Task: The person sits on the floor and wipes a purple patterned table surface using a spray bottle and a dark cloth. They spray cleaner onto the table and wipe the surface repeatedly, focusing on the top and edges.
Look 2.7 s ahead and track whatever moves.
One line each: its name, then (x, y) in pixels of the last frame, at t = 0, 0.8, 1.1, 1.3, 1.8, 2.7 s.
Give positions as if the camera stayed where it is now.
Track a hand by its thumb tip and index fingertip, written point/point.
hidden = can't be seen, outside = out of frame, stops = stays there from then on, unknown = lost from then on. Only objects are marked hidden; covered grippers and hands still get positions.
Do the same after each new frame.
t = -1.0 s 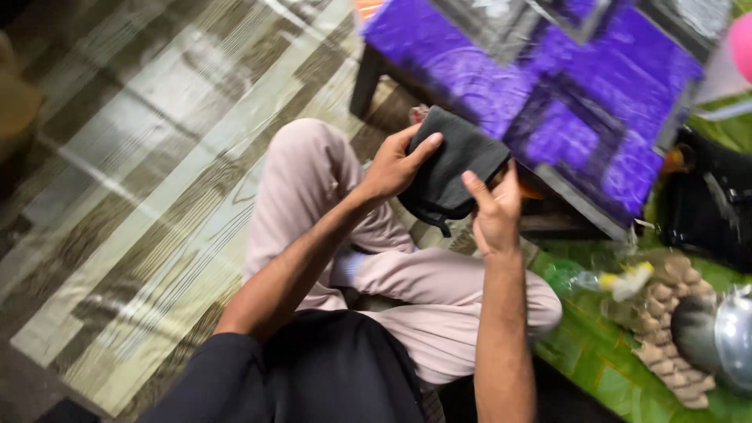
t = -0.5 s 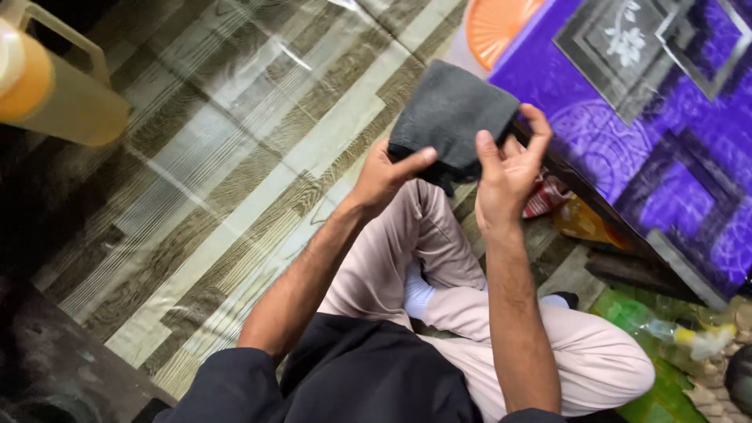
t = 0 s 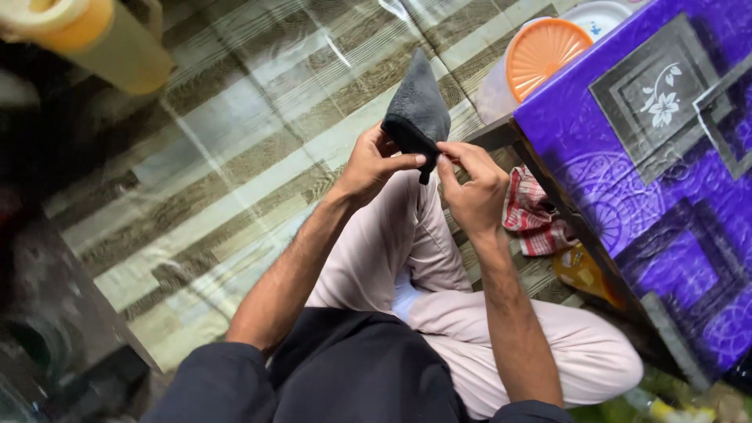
dark grey folded cloth: (417, 112) (384, 170) (348, 149) (327, 135) (324, 72) (445, 50)
left hand: (426, 161)/(416, 129) (397, 195)/(382, 158) (365, 174)/(346, 139) (342, 160)/(327, 130) (334, 104)/(321, 75) (436, 88)/(437, 52)
right hand: (440, 155)/(439, 144) (399, 211)/(398, 194) (352, 190)/(356, 175) (337, 174)/(335, 158) (325, 111)/(323, 94) (434, 98)/(439, 74)

